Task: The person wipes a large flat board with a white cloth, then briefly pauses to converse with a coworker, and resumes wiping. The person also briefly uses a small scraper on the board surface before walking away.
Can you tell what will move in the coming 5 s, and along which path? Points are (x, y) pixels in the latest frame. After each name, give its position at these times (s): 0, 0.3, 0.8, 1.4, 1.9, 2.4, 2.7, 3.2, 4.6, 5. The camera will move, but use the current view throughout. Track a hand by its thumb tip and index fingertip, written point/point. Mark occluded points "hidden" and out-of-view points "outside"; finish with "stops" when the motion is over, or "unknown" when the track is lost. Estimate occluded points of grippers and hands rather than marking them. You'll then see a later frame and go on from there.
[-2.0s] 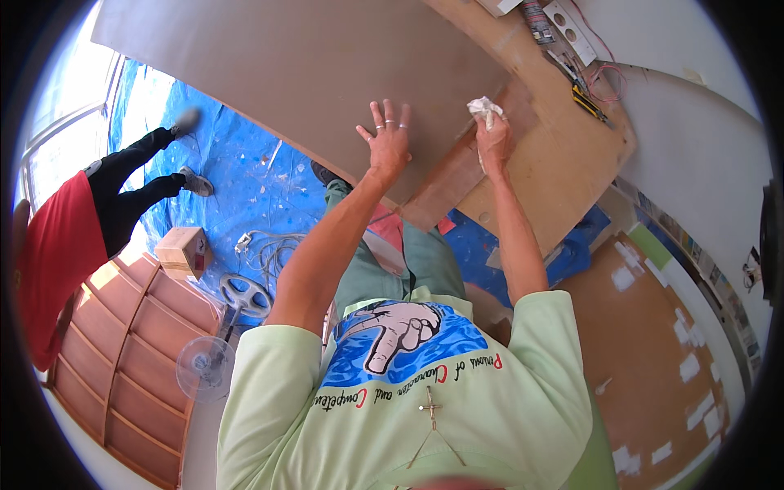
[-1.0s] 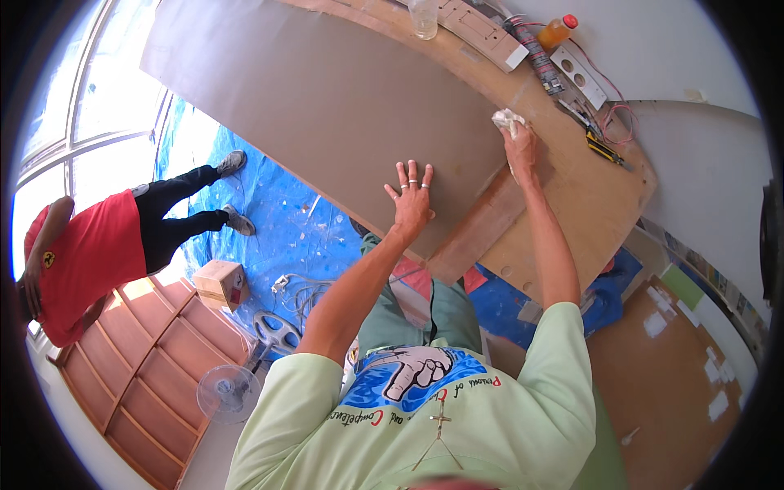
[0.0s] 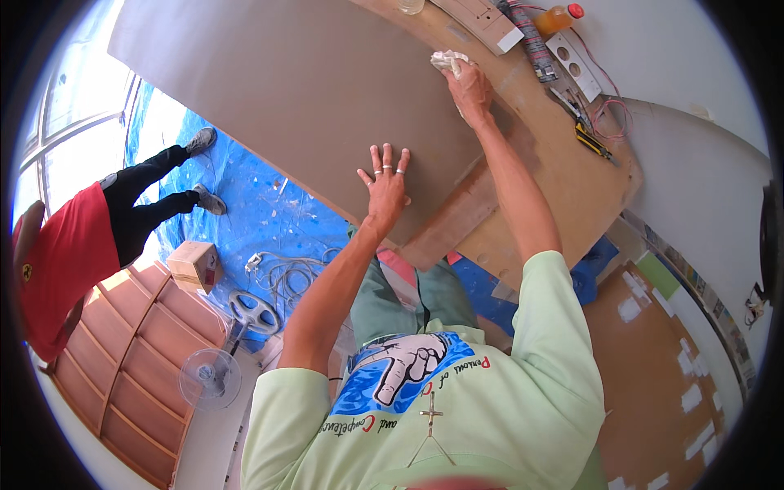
white cloth: (448, 62) (496, 99) (503, 118) (449, 64) (437, 48) (477, 76) (490, 85) (378, 115) (352, 139) (347, 174)
right hand: (451, 77)/(463, 70) (485, 101)/(493, 93) (488, 116)/(497, 109) (444, 69)/(453, 60) (433, 57)/(442, 48) (466, 79)/(478, 74) (480, 91)/(491, 86) (384, 114)/(381, 103) (354, 154)/(357, 143) (352, 190)/(350, 178)

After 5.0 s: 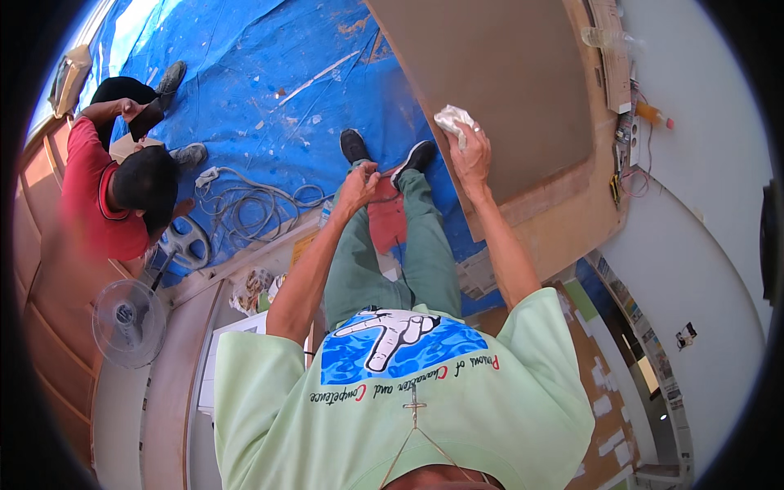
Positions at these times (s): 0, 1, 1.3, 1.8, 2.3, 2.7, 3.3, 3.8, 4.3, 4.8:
white cloth: (453, 120) (473, 163) (356, 99) (504, 191) (494, 199) (491, 198) (482, 203) (510, 189) (486, 199) (521, 179)
left hand: (378, 172)/(374, 165) (343, 174)/(342, 165) (341, 176)/(341, 168) (433, 161)/(417, 143) (460, 166)/(443, 150) stops
right hand: (451, 137)/(454, 126) (472, 166)/(471, 152) (375, 120)/(374, 108) (500, 191)/(506, 189) (492, 205)/(499, 201) (486, 208)/(491, 200) (489, 201)/(495, 194) (492, 204)/(497, 198) (488, 205)/(493, 198) (529, 180)/(534, 176)

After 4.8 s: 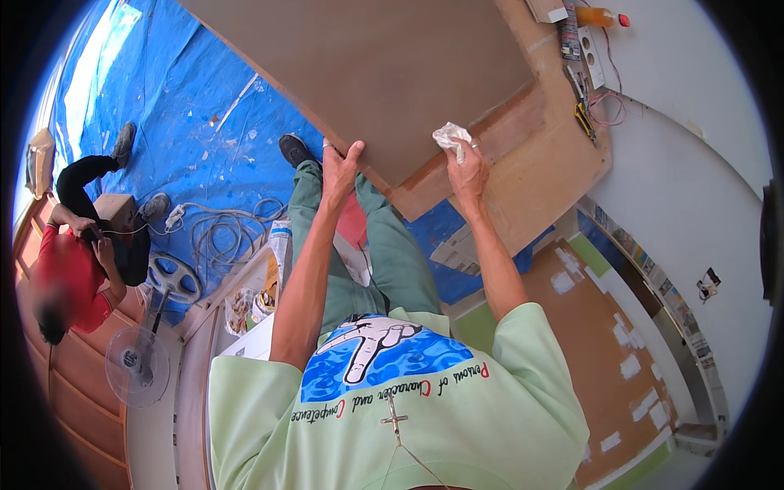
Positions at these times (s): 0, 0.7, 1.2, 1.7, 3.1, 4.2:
white cloth: (451, 136) (484, 112) (297, 81) (448, 38) (486, 12) outside
left hand: (362, 141)/(347, 127) (362, 143)/(347, 129) (356, 147)/(342, 132) (360, 141)/(344, 128) (338, 168)/(335, 165) (204, 78)/(205, 76)
right hand: (460, 133)/(468, 128) (488, 110)/(497, 107) (316, 85)/(312, 81) (458, 40)/(466, 37) (473, 8)/(486, 15) outside

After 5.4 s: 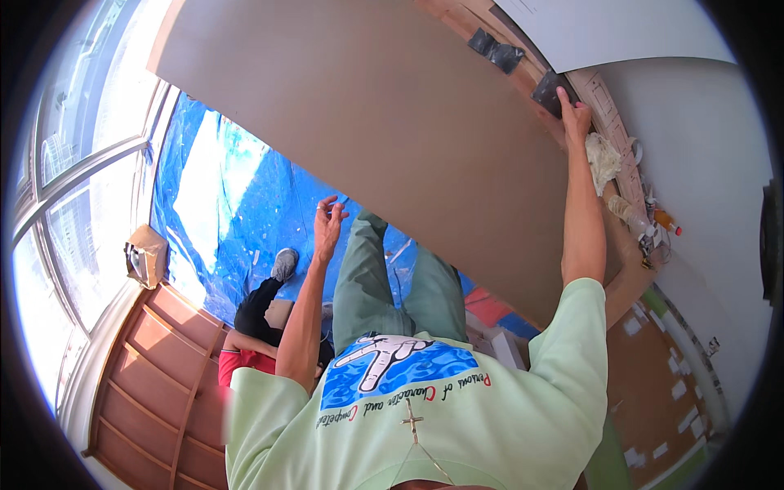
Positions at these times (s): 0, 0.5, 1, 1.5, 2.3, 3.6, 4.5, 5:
small dark flat scraper: (551, 93) (552, 152) (484, 269) (473, 269) (468, 269) (439, 77) (345, 68) (283, 82)
left hand: (338, 204)/(336, 199) (327, 194)/(327, 191) (335, 220)/(332, 216) (350, 259)/(346, 254) (352, 259)/(347, 253) (321, 164)/(312, 162) (330, 159)/(315, 155) (333, 158)/(318, 154)
right hand: (556, 94)/(578, 104) (567, 160)/(566, 151) (486, 258)/(486, 250) (474, 251)/(473, 243) (477, 248)/(476, 241) (450, 69)/(460, 63) (360, 52)/(370, 42) (291, 69)/(298, 57)

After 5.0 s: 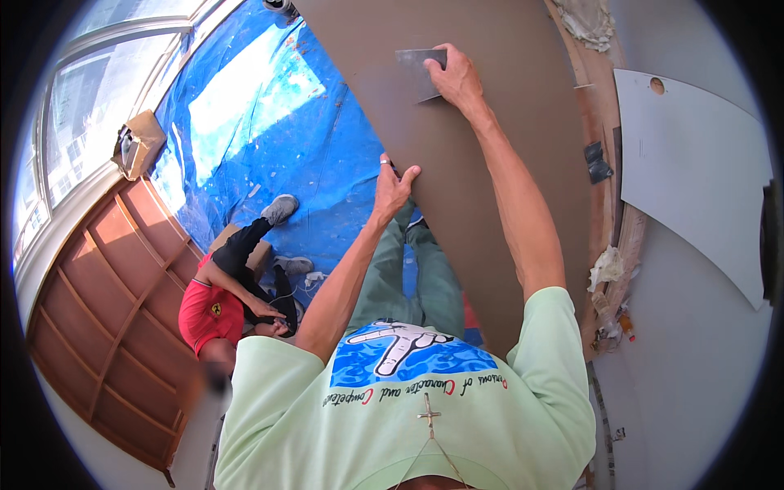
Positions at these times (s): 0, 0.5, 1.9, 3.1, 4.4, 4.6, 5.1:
small dark flat scraper: (419, 73) (455, 28) (561, 28) (587, 36) stops
large gray-brown laminate board: (502, 153) (502, 153) (502, 153) (522, 247) (520, 236) (515, 230) (502, 222)
left hand: (418, 167)/(400, 150) (419, 167)/(401, 149) (419, 168)/(403, 153) (353, 120)/(356, 115) (403, 187)/(404, 177) stops
right hand: (431, 62)/(438, 51) (463, 13)/(459, 9) (581, 26)/(581, 22) (476, 310)/(467, 305) (485, 312)/(470, 311) (491, 311)/(479, 303) (491, 335)/(484, 332)

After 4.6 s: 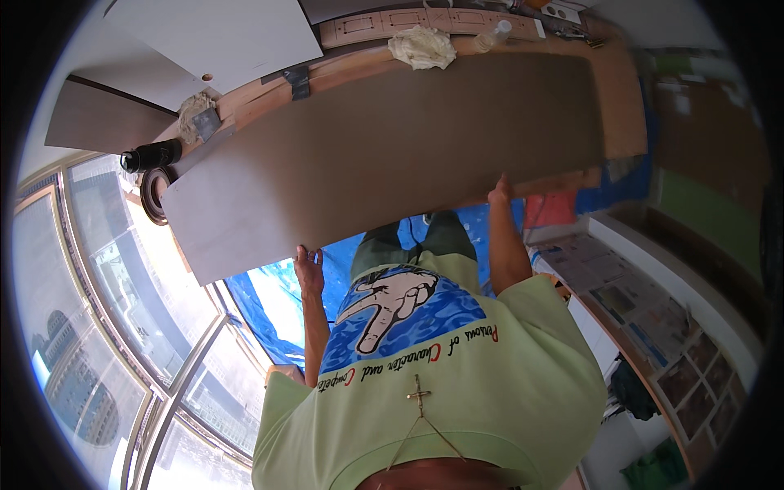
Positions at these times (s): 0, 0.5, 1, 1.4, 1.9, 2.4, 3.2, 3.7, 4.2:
large gray-brown laminate board: (386, 145) (389, 151) (406, 146) (592, 132) stops
left hand: (297, 246)/(300, 241) (315, 236)/(318, 235) (315, 231)/(319, 231) (388, 184)/(379, 177) (650, 234)/(646, 233) (690, 266)/(691, 260) (729, 226)/(725, 221) (729, 165)/(729, 157) (737, 114)/(733, 105)
right hand: (507, 171)/(502, 179) (527, 182)/(526, 187) (522, 196)/(516, 197) (587, 219)/(572, 193) (653, 247)/(660, 232) (668, 253)/(666, 237) (721, 225)/(720, 214) (730, 180)/(723, 164) (736, 133)/(734, 126)

